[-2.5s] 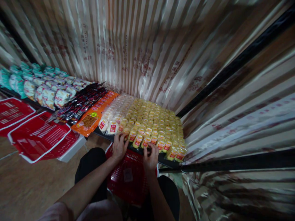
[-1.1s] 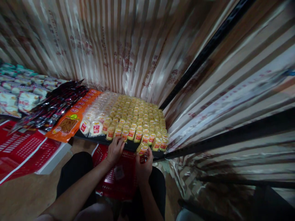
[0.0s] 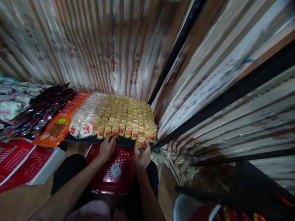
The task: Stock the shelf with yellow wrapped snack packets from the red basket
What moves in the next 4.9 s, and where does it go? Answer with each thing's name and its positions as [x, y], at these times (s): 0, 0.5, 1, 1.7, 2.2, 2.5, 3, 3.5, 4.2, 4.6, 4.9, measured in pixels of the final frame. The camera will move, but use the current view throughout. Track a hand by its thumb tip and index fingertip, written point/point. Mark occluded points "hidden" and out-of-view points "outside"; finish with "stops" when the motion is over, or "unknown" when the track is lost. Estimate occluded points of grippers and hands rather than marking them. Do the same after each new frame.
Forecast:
yellow wrapped snack packet: [141, 142] [136, 142] [122, 134] stops
right hand: [138, 145]/[146, 140] [134, 147]/[140, 141] [120, 138]/[124, 135] [123, 138]/[123, 132] [124, 139]/[124, 134] [129, 131]/[127, 126] [130, 128]/[127, 123] [128, 128]/[126, 124] [125, 136]/[123, 131] [124, 138]/[121, 132] [124, 140]/[121, 134]

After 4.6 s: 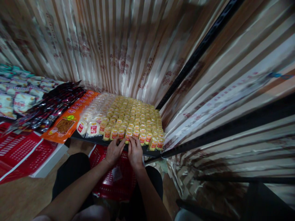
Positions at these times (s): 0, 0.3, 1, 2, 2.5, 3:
left hand: [123, 144]/[126, 138] [122, 146]/[125, 139] [116, 152]/[120, 144] [108, 148]/[110, 140] [108, 148]/[110, 139] [109, 153]/[112, 143]
right hand: [131, 143]/[129, 136] [132, 144]/[128, 138] [131, 150]/[128, 142] [126, 153]/[122, 143] [126, 154]/[122, 144] [127, 155]/[123, 144]

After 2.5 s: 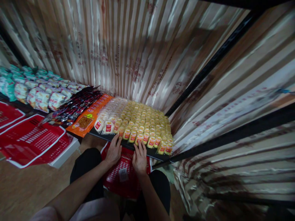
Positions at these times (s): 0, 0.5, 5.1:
right hand: [137, 153]/[134, 144] [138, 154]/[135, 144] outside

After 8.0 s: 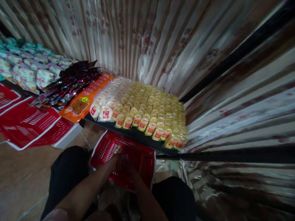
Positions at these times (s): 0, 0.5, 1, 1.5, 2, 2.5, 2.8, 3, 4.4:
yellow wrapped snack packet: hidden hidden [121, 160] [127, 159] [133, 133] [141, 130] [142, 128] [142, 128] [138, 123]

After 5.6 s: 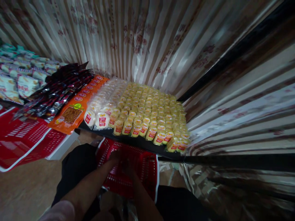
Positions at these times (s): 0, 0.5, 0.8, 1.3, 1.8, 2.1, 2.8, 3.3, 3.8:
yellow wrapped snack packet: hidden hidden hidden [128, 157] [135, 154] [140, 148] [143, 134] stops

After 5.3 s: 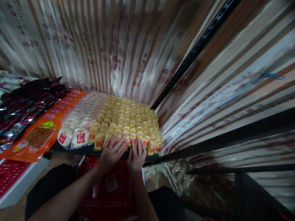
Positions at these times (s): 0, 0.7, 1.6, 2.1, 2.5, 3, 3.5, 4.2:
yellow wrapped snack packet: [126, 140] [126, 140] [126, 140] [126, 140] [126, 140] [126, 143] [126, 142] [143, 148]
left hand: [125, 149]/[128, 142] [125, 150]/[128, 143] [123, 154]/[127, 146] [121, 154]/[123, 146] [122, 154]/[124, 146] [122, 153]/[126, 145] [124, 154]/[126, 144] [126, 158]/[133, 153]
right hand: [132, 150]/[132, 140] [132, 150]/[133, 141] [131, 156]/[129, 147] [125, 153]/[130, 143] [127, 149]/[132, 139] [125, 150]/[132, 140] [128, 148]/[131, 140] [149, 155]/[152, 148]

